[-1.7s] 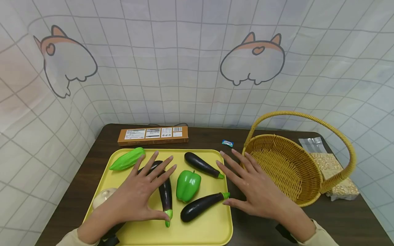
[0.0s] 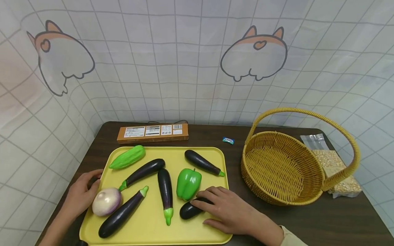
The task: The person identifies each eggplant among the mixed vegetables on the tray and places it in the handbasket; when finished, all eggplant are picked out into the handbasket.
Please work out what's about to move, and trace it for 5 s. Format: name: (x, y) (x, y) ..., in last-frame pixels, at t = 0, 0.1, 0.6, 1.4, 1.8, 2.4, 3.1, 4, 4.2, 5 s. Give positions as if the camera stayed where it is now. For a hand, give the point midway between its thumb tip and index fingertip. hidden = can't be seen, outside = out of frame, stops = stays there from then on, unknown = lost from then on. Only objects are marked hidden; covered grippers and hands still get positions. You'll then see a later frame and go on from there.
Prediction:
dark purple eggplant: (198, 206) (198, 206) (197, 215) (208, 194) (226, 170) (257, 148) (274, 143) (273, 149) (279, 158) (279, 158)
right hand: (196, 209) (196, 209) (193, 210) (205, 190) (224, 167) (254, 147) (269, 143) (270, 147) (268, 143) (231, 150)

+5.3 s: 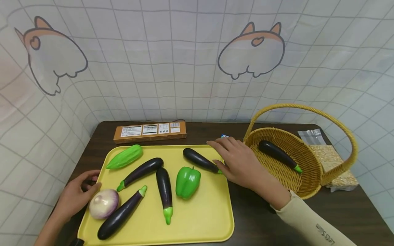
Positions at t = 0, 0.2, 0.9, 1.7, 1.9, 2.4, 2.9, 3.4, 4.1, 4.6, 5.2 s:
dark purple eggplant: (201, 161) (201, 161) (201, 161) (197, 158) (197, 158) (196, 156) (198, 153) (201, 153) (228, 147) (255, 146) (269, 147)
right hand: (210, 151) (201, 152) (192, 150) (188, 154) (189, 155) (190, 151) (194, 149) (198, 148) (222, 143) (247, 143) (261, 144)

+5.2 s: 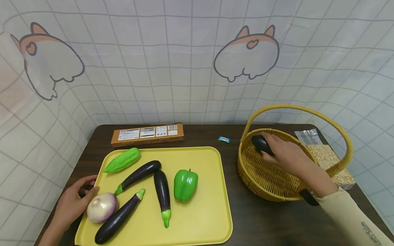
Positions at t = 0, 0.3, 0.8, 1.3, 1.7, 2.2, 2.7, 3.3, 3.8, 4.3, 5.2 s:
dark purple eggplant: (265, 147) (265, 148) (266, 152) (264, 155) (269, 159) stops
right hand: (258, 144) (258, 145) (257, 150) (257, 150) (257, 146) (232, 147) (195, 153) (162, 161) (150, 160) (138, 166) (142, 177)

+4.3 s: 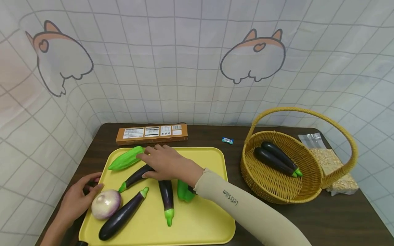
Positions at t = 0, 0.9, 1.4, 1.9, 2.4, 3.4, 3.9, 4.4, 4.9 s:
dark purple eggplant: (140, 174) (140, 178) (137, 176) (136, 172) (140, 170) (201, 149) (239, 147) (263, 148) (268, 151)
right hand: (143, 165) (146, 175) (144, 171) (142, 172) (148, 169) (201, 151) (236, 150) (258, 152) (264, 155)

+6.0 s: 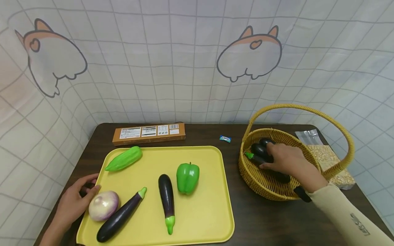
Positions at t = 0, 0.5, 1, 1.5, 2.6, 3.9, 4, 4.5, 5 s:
dark purple eggplant: (167, 200) (167, 200) (167, 200) (167, 200) (165, 205) (143, 216) (144, 213) (157, 199) (180, 177)
right hand: (261, 160) (252, 158) (212, 167) (183, 184) (160, 204) (146, 209) (147, 206) (163, 194) (184, 175)

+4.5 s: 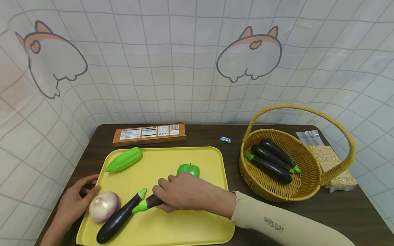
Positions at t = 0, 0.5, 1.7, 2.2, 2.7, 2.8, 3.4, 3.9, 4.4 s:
dark purple eggplant: (157, 200) (180, 178) (259, 144) (271, 145) (265, 159) (265, 160) (268, 178) stops
right hand: (163, 195) (184, 176) (254, 146) (266, 148) (258, 159) (258, 161) (253, 159) (222, 165) (184, 182)

